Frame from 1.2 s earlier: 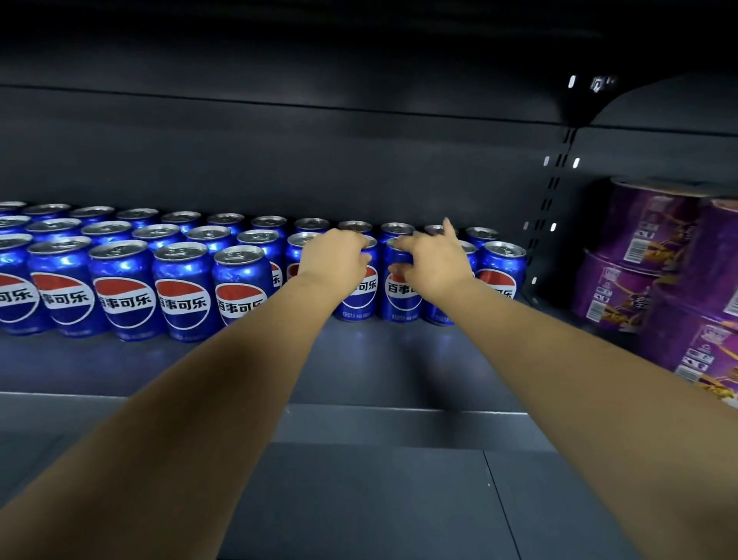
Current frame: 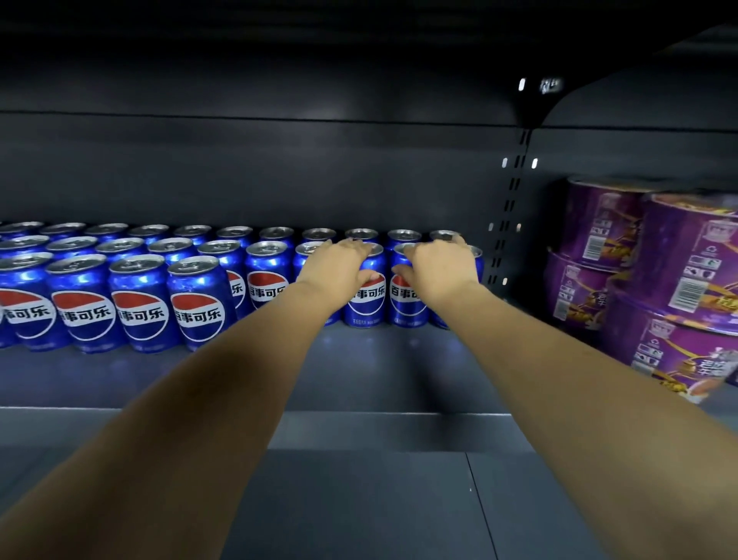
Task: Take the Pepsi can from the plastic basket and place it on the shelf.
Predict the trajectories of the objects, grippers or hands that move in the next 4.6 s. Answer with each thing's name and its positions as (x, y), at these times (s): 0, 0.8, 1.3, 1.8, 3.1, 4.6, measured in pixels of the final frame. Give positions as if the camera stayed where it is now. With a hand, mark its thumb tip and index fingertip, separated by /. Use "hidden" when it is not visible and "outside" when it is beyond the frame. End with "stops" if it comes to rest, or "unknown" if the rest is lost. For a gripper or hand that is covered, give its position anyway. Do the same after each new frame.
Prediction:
blue Pepsi can: (459, 285) (459, 287) (460, 284) (460, 282) (459, 286) (363, 385)
blue Pepsi can: (408, 288) (409, 288) (408, 288) (408, 288) (411, 284) (317, 370)
left hand: (375, 268)/(377, 235) (421, 270)/(425, 243) (422, 297)/(452, 253) (440, 327)/(464, 289) (401, 342)/(427, 322) outside
right hand: (395, 260)/(398, 247) (460, 274)/(445, 247) (480, 240)/(498, 227) (491, 248)/(447, 277) (433, 328)/(463, 297) outside

